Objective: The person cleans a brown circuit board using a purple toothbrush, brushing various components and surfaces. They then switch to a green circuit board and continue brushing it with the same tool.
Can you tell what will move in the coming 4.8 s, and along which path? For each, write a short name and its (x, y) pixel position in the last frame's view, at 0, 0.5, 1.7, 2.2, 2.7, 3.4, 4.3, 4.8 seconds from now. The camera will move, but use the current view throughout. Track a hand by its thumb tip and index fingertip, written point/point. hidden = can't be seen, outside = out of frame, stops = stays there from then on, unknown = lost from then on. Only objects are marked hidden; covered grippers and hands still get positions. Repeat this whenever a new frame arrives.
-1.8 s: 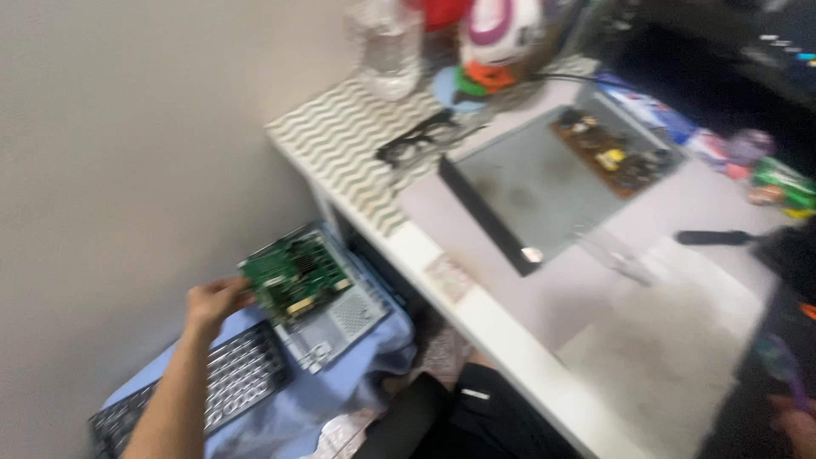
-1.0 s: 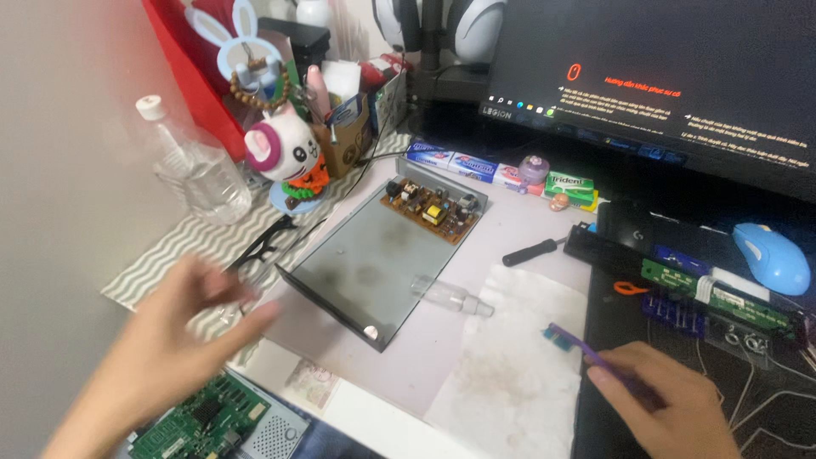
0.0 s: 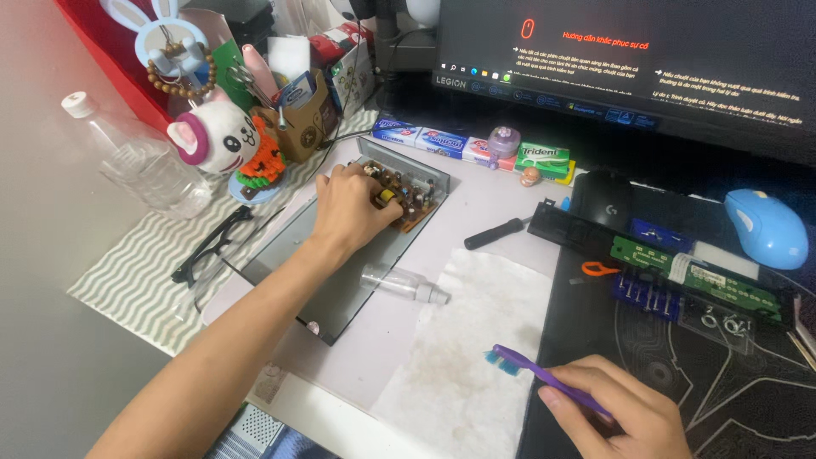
purple toothbrush: (558, 385) (555, 384) (589, 337) (581, 359) (575, 375) (542, 393) (476, 440) (464, 458)
brown circuit board: (395, 195) (400, 187) (466, 377) (464, 383) (460, 382) (468, 375) (484, 341) (484, 341)
left hand: (392, 207)/(373, 208) (392, 188)/(370, 196) (443, 406)/(452, 372) (443, 410)/(456, 363) (421, 456)/(408, 364) (398, 440)/(394, 417) outside/(342, 378) outside/(349, 382)
right hand: (541, 391)/(537, 379) (544, 389)/(543, 384) (585, 362)/(579, 350) (571, 366)/(571, 358) (531, 394)/(544, 376) (512, 388)/(497, 363) (493, 452)/(481, 421) outside

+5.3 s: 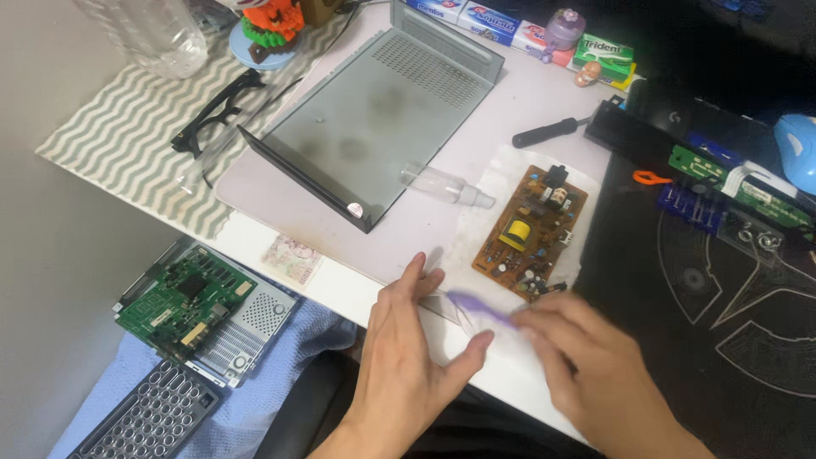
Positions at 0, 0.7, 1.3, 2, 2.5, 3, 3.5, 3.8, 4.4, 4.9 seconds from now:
purple toothbrush: (510, 320) (522, 323) (521, 333) (536, 317) (659, 210) (581, 227) (601, 210) (616, 213) (623, 232) (634, 221)
brown circuit board: (530, 232) (530, 232) (530, 232) (530, 232) (530, 232) (543, 229) (544, 228) (552, 218) (562, 217) (568, 215)
small clear spray bottle: (446, 186) (446, 186) (446, 186) (446, 186) (446, 186) (446, 186) (458, 184) (403, 116) (392, 147) (392, 147)
left hand: (489, 340)/(416, 256) (489, 340)/(436, 279) (494, 338)/(444, 321) (493, 337)/(443, 324) (492, 329)/(456, 305) (488, 251)/(488, 233) (435, 186)/(466, 166) (399, 140)/(420, 83) (467, 198)/(479, 188) (472, 292)/(457, 281)
right hand: (528, 338)/(510, 324) (531, 341)/(512, 337) (537, 337)/(520, 332) (552, 334)/(534, 320) (630, 248)/(636, 221) (575, 241)/(577, 233) (586, 227)/(579, 219) (601, 225)/(598, 211) (607, 234)/(607, 232) (612, 231)/(615, 231)

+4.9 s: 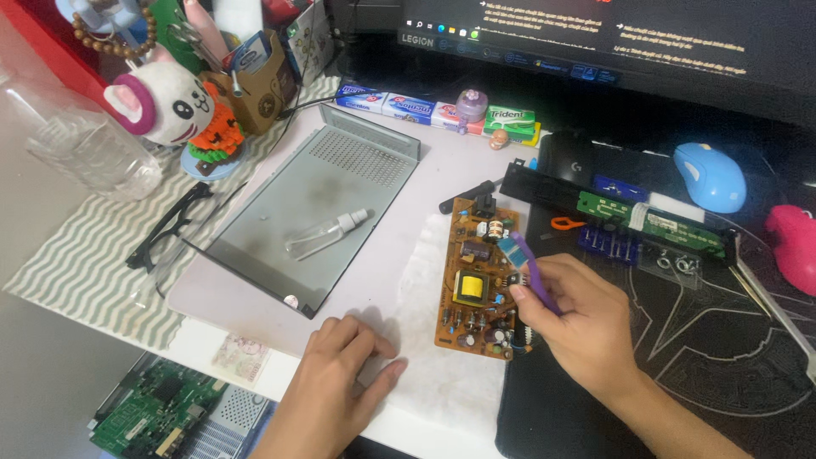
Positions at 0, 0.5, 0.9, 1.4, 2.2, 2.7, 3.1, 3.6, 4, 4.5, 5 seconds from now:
purple toothbrush: (534, 275) (525, 313) (525, 323) (563, 302) (535, 337) (537, 328) (540, 300) (541, 309) (509, 334) (512, 340) (526, 326)
brown circuit board: (481, 277) (464, 301) (449, 333) (445, 363) (428, 367) (422, 366) (427, 365) (426, 371) stops
left hand: (402, 365)/(388, 356) (393, 246)/(453, 250) (411, 267)/(491, 298) (410, 282)/(502, 315) (397, 287)/(478, 320) (403, 306)/(468, 321) (422, 316)/(480, 338) (419, 319)/(474, 347) (415, 313)/(469, 331) (412, 312)/(465, 327) (419, 313)/(475, 341)
right hand: (517, 288)/(521, 287) (503, 317)/(507, 302) (526, 331)/(519, 311) (570, 306)/(573, 299) (544, 340)/(547, 337) (549, 329)/(547, 320) (563, 287)/(533, 305) (537, 304)/(546, 320) (529, 308)/(504, 331) (528, 311)/(526, 331) (528, 309)/(543, 323)

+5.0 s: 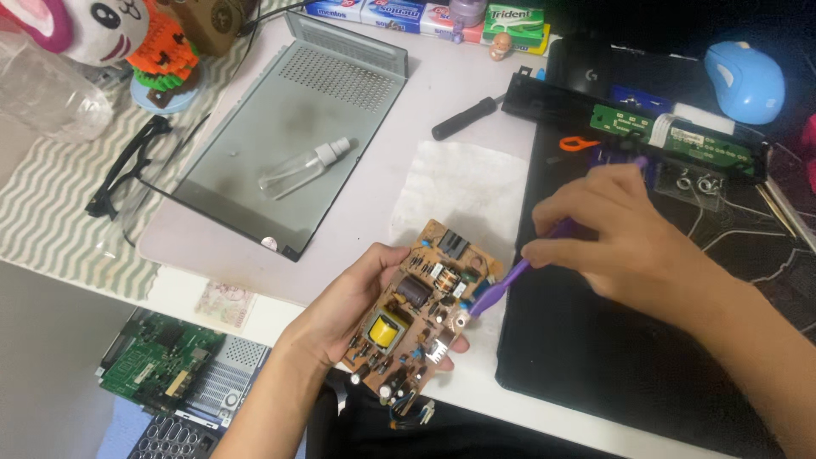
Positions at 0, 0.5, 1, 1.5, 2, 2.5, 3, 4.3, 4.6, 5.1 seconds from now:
purple toothbrush: (532, 259) (543, 245) (559, 225) (544, 226) (533, 238) (554, 243) (555, 242) (556, 233) (586, 218) (526, 206)
left hand: (413, 250)/(476, 278) (421, 259)/(485, 288) (419, 257)/(480, 287) (420, 256)/(482, 282) (421, 258)/(483, 290) (417, 255)/(480, 278) (420, 257)/(480, 282) (421, 261)/(481, 293) stops
right hand: (535, 241)/(551, 255) (580, 204)/(547, 238) (563, 229)/(571, 244) (566, 207)/(545, 221) (569, 209)/(545, 227) (570, 237)/(554, 235) (564, 239)/(559, 236) (552, 242)/(549, 231) (586, 215)/(589, 210) (528, 210)/(532, 208)

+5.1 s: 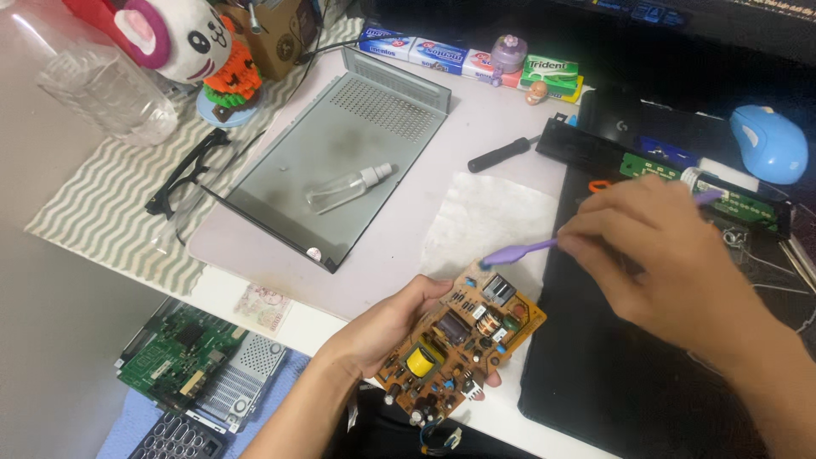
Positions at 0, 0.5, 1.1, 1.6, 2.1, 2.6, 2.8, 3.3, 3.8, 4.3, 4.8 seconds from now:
purple toothbrush: (561, 241) (530, 258) (509, 267) (499, 270) (511, 256) (632, 289) (592, 307) (611, 285) (553, 308) (576, 272) (521, 297)
brown circuit board: (459, 344) (460, 352) (462, 353) (463, 347) (471, 340) (477, 255) (472, 233) (490, 273) (468, 262) (439, 261) (424, 259)
left hand: (453, 285)/(507, 324) (457, 289)/(507, 321) (440, 266)/(508, 302) (441, 262)/(513, 300) (446, 257)/(517, 289) (419, 223)/(471, 204) (429, 224)/(434, 185) (486, 324)/(446, 233) (479, 322)/(421, 239) (449, 316)/(392, 243) (440, 310)/(378, 245)
right hand: (563, 245)/(567, 244) (535, 260)/(540, 253) (518, 269)/(517, 264) (504, 270)/(499, 272) (516, 259)/(522, 254) (653, 309)/(665, 266) (613, 340)/(628, 302) (630, 306)/(629, 279) (565, 303)/(559, 302) (573, 280)/(569, 278) (534, 296)/(531, 289)

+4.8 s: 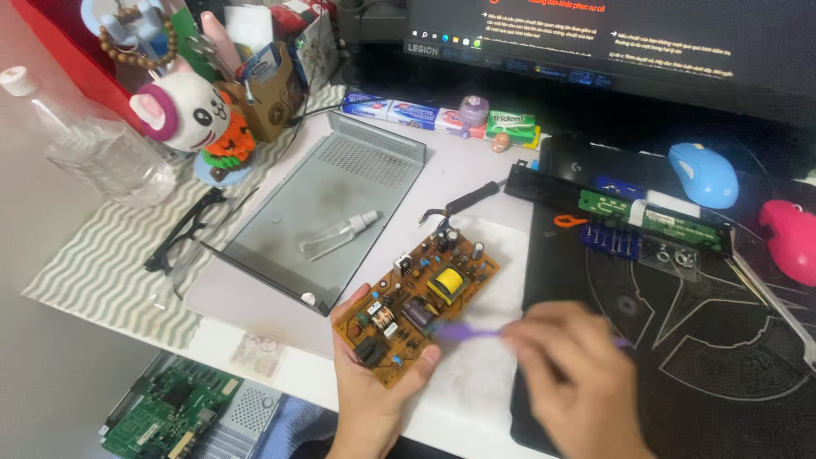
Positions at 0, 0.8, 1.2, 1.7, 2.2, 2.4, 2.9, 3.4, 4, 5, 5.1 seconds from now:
purple toothbrush: (507, 334) (521, 353) (568, 341) (539, 334) (531, 345) (528, 330) (537, 354) (549, 347) (528, 354) (556, 354) (558, 339)
brown circuit board: (417, 305) (420, 325) (416, 353) (423, 359) (421, 354) (422, 357) (415, 352) (414, 350) (408, 346) (411, 348) (416, 351)
left hand: (435, 352)/(373, 294) (438, 377)/(372, 315) (406, 396)/(369, 327) (437, 416)/(374, 344) (441, 403)/(381, 344) (441, 407)/(380, 348) (433, 403)/(375, 342) (433, 401)/(373, 344) (423, 393)/(363, 334) (430, 399)/(370, 339) (432, 402)/(374, 339)
right hand: (519, 332)/(515, 326) (531, 349)/(529, 348) (569, 336)/(566, 339) (543, 342)/(542, 339) (539, 351)/(537, 348) (530, 342)/(530, 340) (540, 359)/(538, 355) (546, 350)/(544, 348) (535, 360)/(534, 359) (561, 359)/(562, 358) (562, 345)/(560, 341)

